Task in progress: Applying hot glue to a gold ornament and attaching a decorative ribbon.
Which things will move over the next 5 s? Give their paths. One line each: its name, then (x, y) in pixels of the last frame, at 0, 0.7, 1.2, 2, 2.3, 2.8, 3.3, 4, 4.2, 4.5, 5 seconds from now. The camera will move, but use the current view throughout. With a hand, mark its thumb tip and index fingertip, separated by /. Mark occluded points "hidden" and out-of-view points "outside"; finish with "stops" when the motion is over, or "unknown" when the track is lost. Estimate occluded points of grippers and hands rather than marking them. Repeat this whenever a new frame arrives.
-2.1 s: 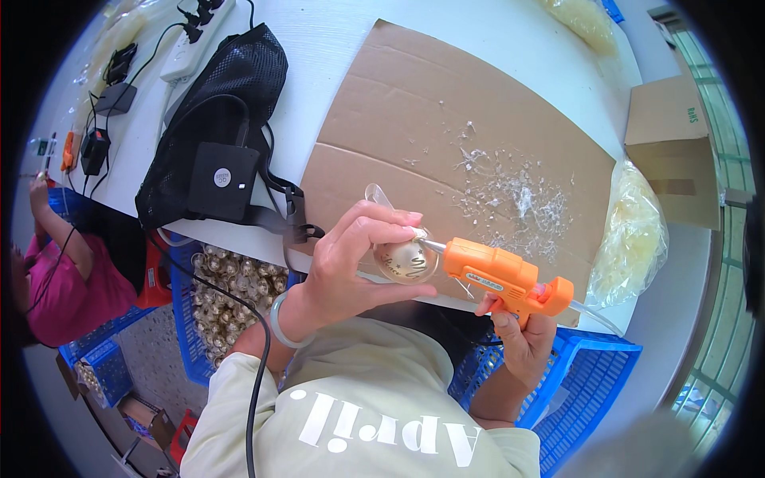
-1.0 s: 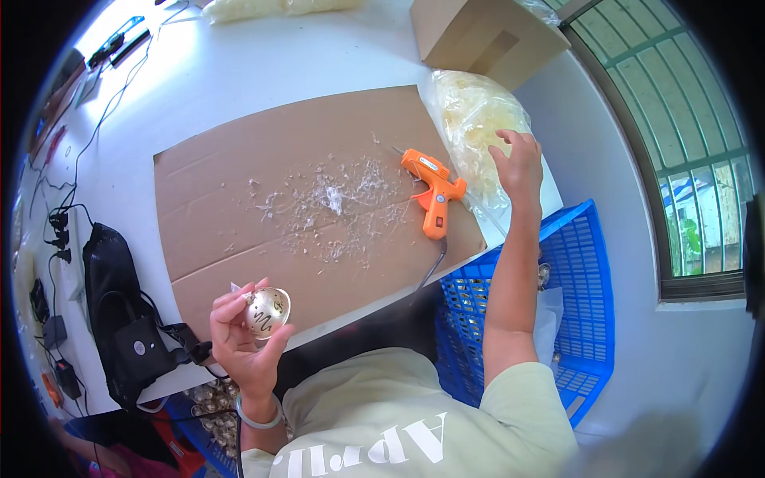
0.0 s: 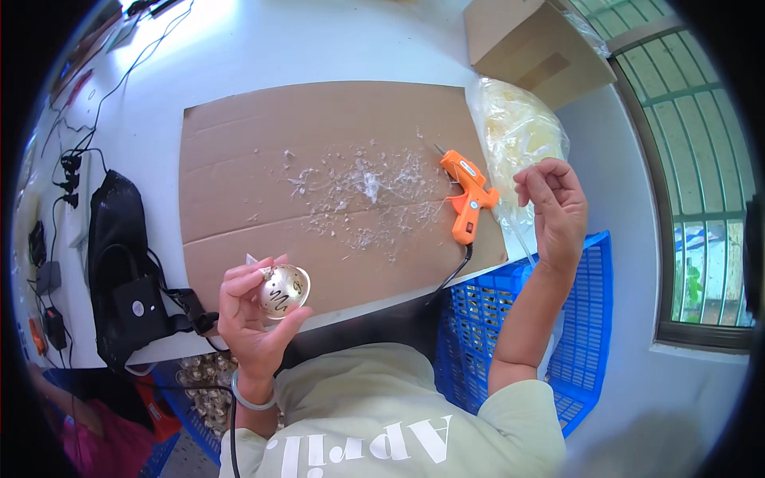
gold ball ornament: (283, 290) (260, 298) (257, 297) (270, 295) stops
sheer white ribbon bow: (519, 183) (334, 261) (327, 269) (279, 286) (278, 282) (288, 276) (278, 275) (272, 275) stops
left hand: (304, 306)/(261, 272) (293, 314)/(242, 282) (292, 310)/(239, 281) (308, 300)/(258, 278) (310, 296)/(262, 276) (312, 297)/(264, 280) (310, 299)/(259, 276) (306, 301)/(254, 281) stops
right hand: (533, 175)/(533, 157) (337, 274)/(332, 256) (335, 270)/(332, 261) (283, 306)/(288, 290) (284, 296)/(290, 283) (287, 292)/(297, 279) (302, 299)/(285, 283) (301, 297)/(274, 287) stops

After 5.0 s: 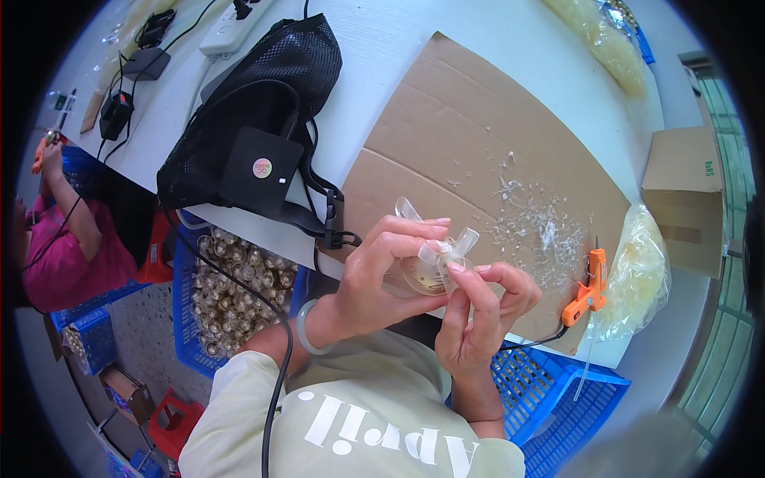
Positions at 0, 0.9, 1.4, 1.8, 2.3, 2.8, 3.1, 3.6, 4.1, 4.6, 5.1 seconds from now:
gold ball ornament: (429, 268) (425, 267) (422, 267) (422, 265) (420, 265) (420, 263) (420, 265) (415, 266) (345, 326) hidden hidden
sheer white ribbon bow: (447, 252) (442, 254) (440, 253) (441, 254) (443, 256) (441, 251) (440, 252) (433, 253) (335, 309) hidden hidden

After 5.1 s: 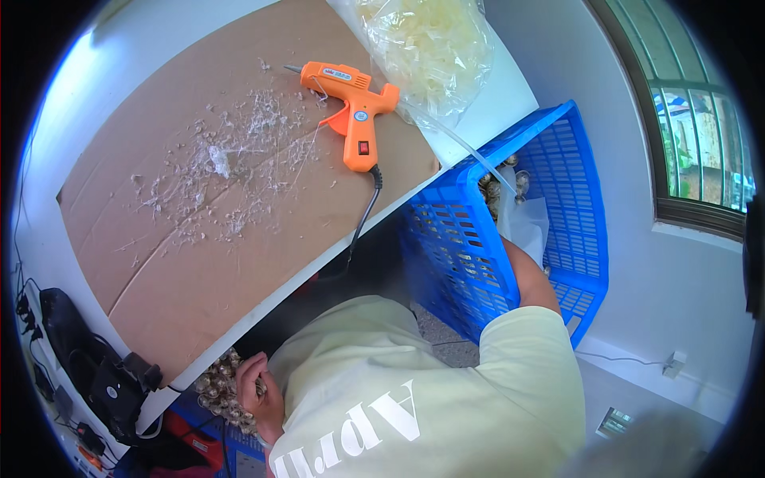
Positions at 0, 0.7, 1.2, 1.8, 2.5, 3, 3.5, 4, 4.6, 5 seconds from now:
gold ball ornament: hidden (545, 184) (204, 312) (179, 330) (201, 337) (217, 343) (213, 337) (211, 339) (215, 344) (227, 349)
left hand: (262, 369)/(262, 361) (260, 345)/(261, 345) (227, 332)/(179, 280) (223, 314)/(157, 308) (237, 340)/(192, 299) (259, 340)/(217, 306) (258, 340)/(204, 306) (260, 337)/(209, 307) (267, 339)/(218, 310) (273, 357)/(225, 322)
right hand: (466, 209)/(463, 204) (540, 199)/(552, 159) (237, 338)/(184, 291) (194, 324)/(197, 305) (200, 300)/(208, 292) (196, 301)/(208, 290) (214, 290)/(206, 279) (201, 305)/(199, 280) (210, 317)/(199, 277) (186, 256)/(168, 238)

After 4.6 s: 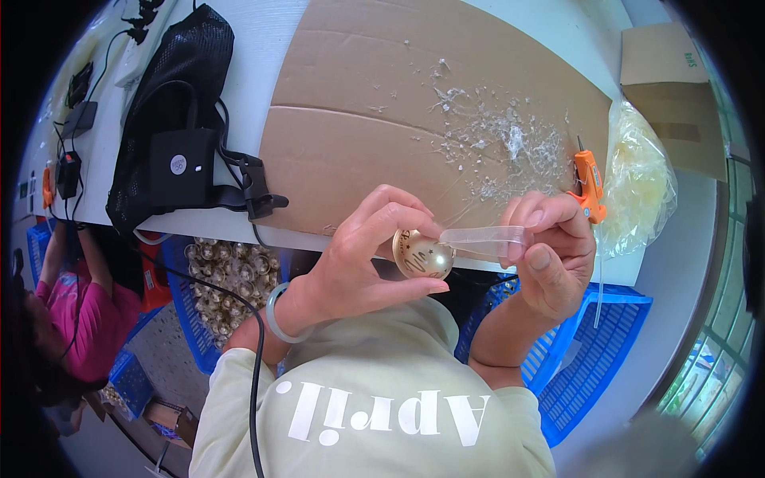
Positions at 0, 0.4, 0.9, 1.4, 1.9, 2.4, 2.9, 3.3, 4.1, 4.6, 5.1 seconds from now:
orange hot glue gun: (589, 191) (589, 191) (589, 191) (589, 191) (588, 198) (618, 224) (533, 234) (513, 229) (508, 226) (505, 223) (566, 203)
gold ball ornament: (423, 252) (427, 266) (424, 278) (427, 278) (411, 237) (401, 218) (396, 214) (395, 216) (394, 219) (390, 216) (376, 217)
left hand: (436, 284)/(438, 229) (439, 303)/(439, 245) (427, 323)/(431, 253) (431, 326)/(435, 245) (421, 279)/(409, 204) (418, 261)/(395, 181) (413, 250)/(389, 178) (412, 252)/(388, 180) (412, 257)/(387, 184) (408, 253)/(384, 185) (389, 260)/(362, 188)
right hand: (535, 254)/(531, 218) (498, 182)/(507, 158) (452, 168)/(455, 149) (414, 177)/(417, 164) (572, 212)/(589, 219) (584, 243)/(595, 220) (523, 282)/(529, 231) (504, 275)/(503, 238) (497, 271)/(502, 240) (497, 268)/(503, 233) (559, 227)/(549, 214)

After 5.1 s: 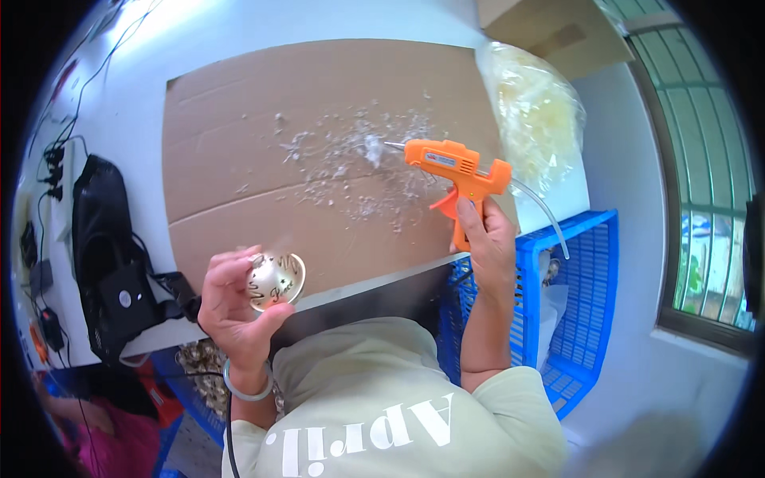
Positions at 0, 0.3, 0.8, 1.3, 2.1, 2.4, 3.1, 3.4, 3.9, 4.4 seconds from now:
gold ball ornament: (275, 280) (287, 274) (293, 277) (290, 279) (274, 279) (272, 277) (267, 272) (278, 279) (288, 291) (284, 289)
sheer white ribbon bow: hidden hidden hidden (488, 165) (507, 184) (517, 183) (334, 259) (301, 279) (301, 274) (296, 271)
right hand: (462, 204)/(452, 195) (523, 189)/(525, 185) (567, 134)/(577, 131) (501, 152)/(509, 109) (514, 196)/(508, 179) (521, 189)/(523, 180) (333, 260)/(330, 245) (314, 279)/(309, 267) (308, 274)/(314, 256) (329, 285)/(308, 291)

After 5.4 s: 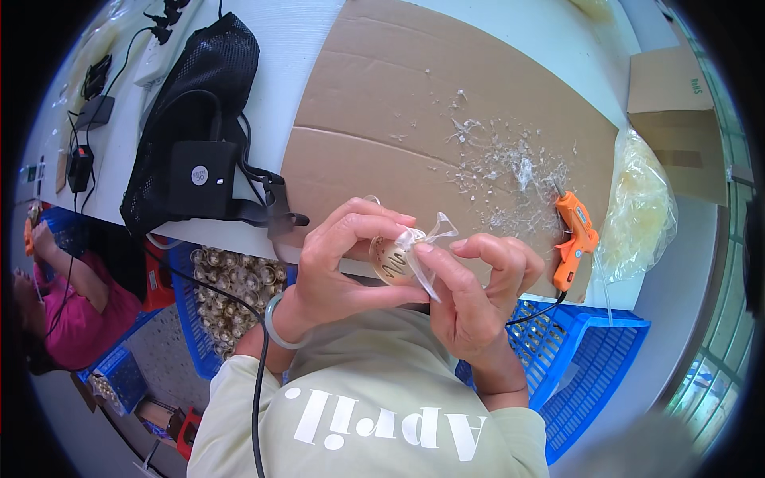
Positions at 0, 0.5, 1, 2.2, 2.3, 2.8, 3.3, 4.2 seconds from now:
gold ball ornament: (398, 257) (400, 261) (402, 260) (400, 263) (399, 261) (405, 263) (397, 254) (409, 274)
sheer white ribbon bow: (422, 243) (425, 246) (426, 245) (422, 249) (420, 247) (420, 249) (418, 242) (435, 263)
left hand: (422, 292)/(407, 230) (422, 297)/(408, 232) (421, 297)/(411, 233) (413, 303)/(405, 237) (413, 304)/(405, 237) (412, 296)/(406, 234) (411, 290)/(405, 232) (425, 305)/(418, 256)
right hand: (444, 272)/(422, 257) (443, 270)/(427, 255) (450, 269)/(426, 256) (452, 273)/(424, 258) (454, 276)/(427, 263) (445, 268)/(428, 255) (438, 267)/(423, 253) (451, 279)/(437, 272)

